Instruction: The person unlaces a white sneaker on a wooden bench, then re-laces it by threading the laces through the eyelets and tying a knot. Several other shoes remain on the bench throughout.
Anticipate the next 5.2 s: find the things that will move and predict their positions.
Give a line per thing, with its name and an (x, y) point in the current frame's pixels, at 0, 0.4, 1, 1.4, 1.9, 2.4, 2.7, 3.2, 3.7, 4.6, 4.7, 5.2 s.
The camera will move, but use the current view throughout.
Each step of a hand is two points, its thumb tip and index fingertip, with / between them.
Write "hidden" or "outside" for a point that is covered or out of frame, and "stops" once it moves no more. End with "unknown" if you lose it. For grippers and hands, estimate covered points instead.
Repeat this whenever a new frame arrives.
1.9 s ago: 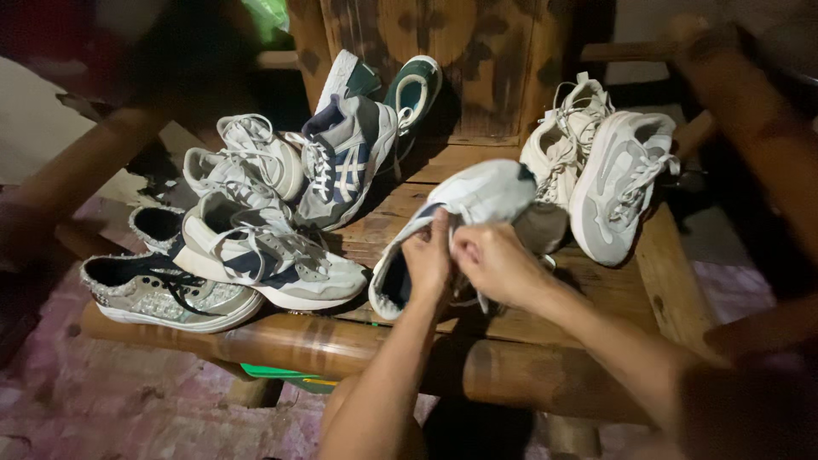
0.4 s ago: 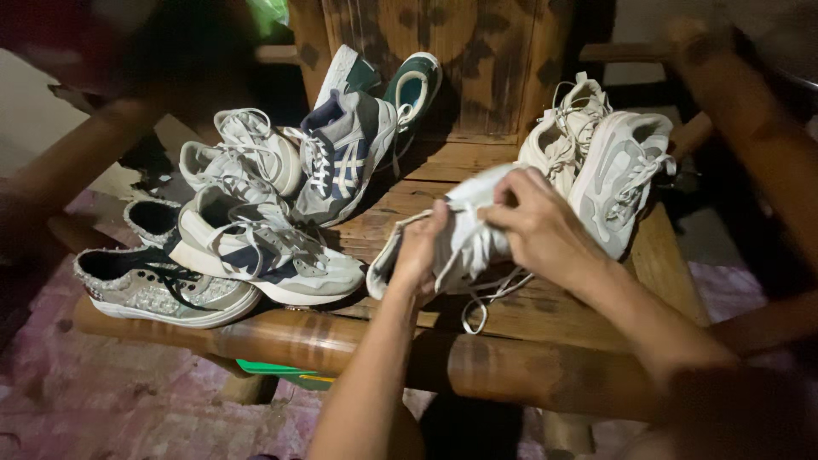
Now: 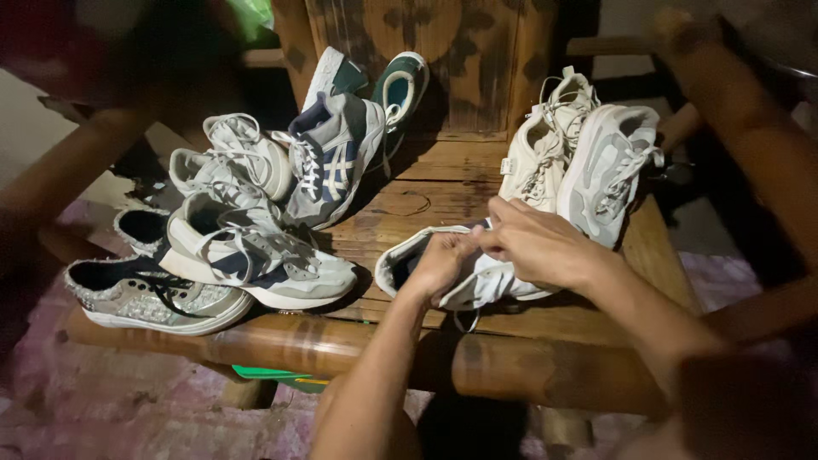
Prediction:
white sneaker with navy accents: (463, 268) (465, 269) (472, 269) (462, 271) (476, 281) (480, 290) (470, 282) (479, 291) (461, 262) (434, 233) stops
white shoelace: (486, 271) (492, 265) (498, 263) (492, 282) (496, 275) (506, 265) (491, 284) (505, 263) (496, 285) (488, 281) (488, 282) (489, 304)
left hand: (477, 231)/(490, 251) (468, 229)/(466, 266) (472, 233)/(473, 263) (473, 266)/(472, 249) (481, 284)/(489, 265) (473, 292)/(483, 262) (472, 284)/(477, 260) (476, 295)/(484, 266) (472, 264)/(465, 241) (450, 227)/(444, 217) (449, 228)/(443, 219) (450, 238)/(450, 225)
right hand: (502, 257)/(477, 250) (517, 224)/(496, 225) (511, 196)/(508, 200) (493, 254)/(488, 257) (508, 228)/(491, 225) (573, 179)/(549, 176) (505, 243)/(491, 242) (561, 212)/(536, 210) (544, 183)/(539, 165) (473, 246)/(483, 246) (479, 250)/(493, 256) (466, 223)/(474, 211)

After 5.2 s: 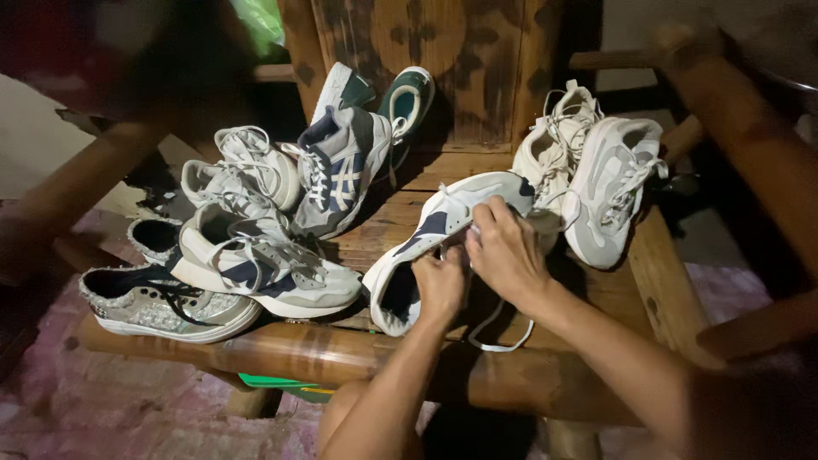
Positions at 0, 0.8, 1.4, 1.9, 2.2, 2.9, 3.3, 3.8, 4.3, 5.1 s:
white sneaker with navy accents: (441, 239) (439, 240) (429, 241) (432, 243) (429, 243) (419, 243) (431, 244) (409, 234) (446, 248) (394, 217)
white shoelace: (493, 313) (484, 291) (481, 285) (481, 291) (481, 290) (443, 274) (465, 297) (443, 290) (471, 305) (473, 317)
left hand: (454, 247)/(454, 235) (446, 225)/(452, 232) (442, 223)/(449, 224) (439, 223)/(442, 223) (429, 221)/(439, 227) (419, 217)/(432, 236) (441, 226)/(445, 232) (382, 212)/(405, 220) (452, 226)/(454, 235) (384, 208)/(399, 210)
right hand: (470, 232)/(478, 221) (463, 234)/(463, 228) (462, 232)/(471, 229) (454, 244)/(463, 244) (459, 280)/(472, 274) (445, 321)/(443, 321) (452, 249)/(465, 249) (480, 368)/(472, 382) (460, 244)/(464, 242) (515, 267)/(518, 261)

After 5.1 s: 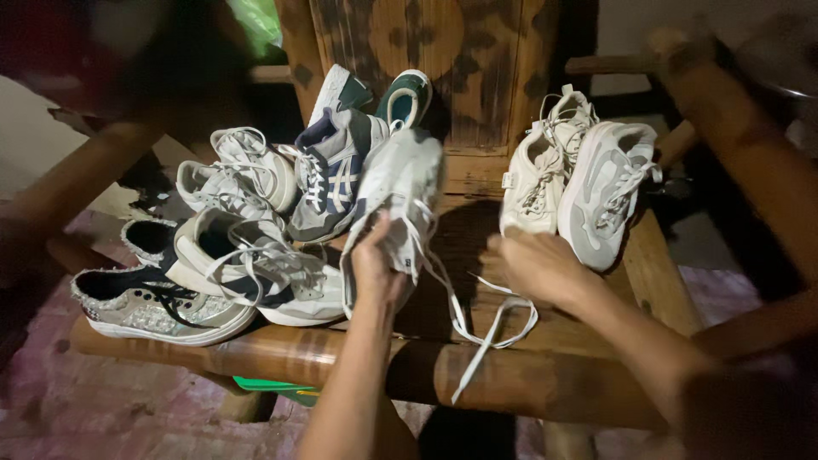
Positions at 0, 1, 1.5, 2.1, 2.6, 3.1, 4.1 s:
white sneaker with navy accents: (392, 220) (375, 229) (421, 236) (371, 231) (404, 230) (422, 235) (398, 219)
white shoelace: (470, 319) (482, 279) (481, 287) (508, 287) (496, 299) (491, 302) (501, 302)
left hand: (383, 211)/(397, 212) (349, 211)/(362, 212) (423, 223)/(420, 218) (353, 216)/(355, 206) (390, 212)/(406, 216) (432, 230)/(426, 217) (435, 231)/(414, 211)
right hand: (512, 270)/(516, 264) (561, 276)/(572, 280) (478, 236)/(482, 236) (540, 257)/(551, 269) (465, 239)/(475, 241) (446, 282)/(465, 283) (512, 332)/(526, 319)

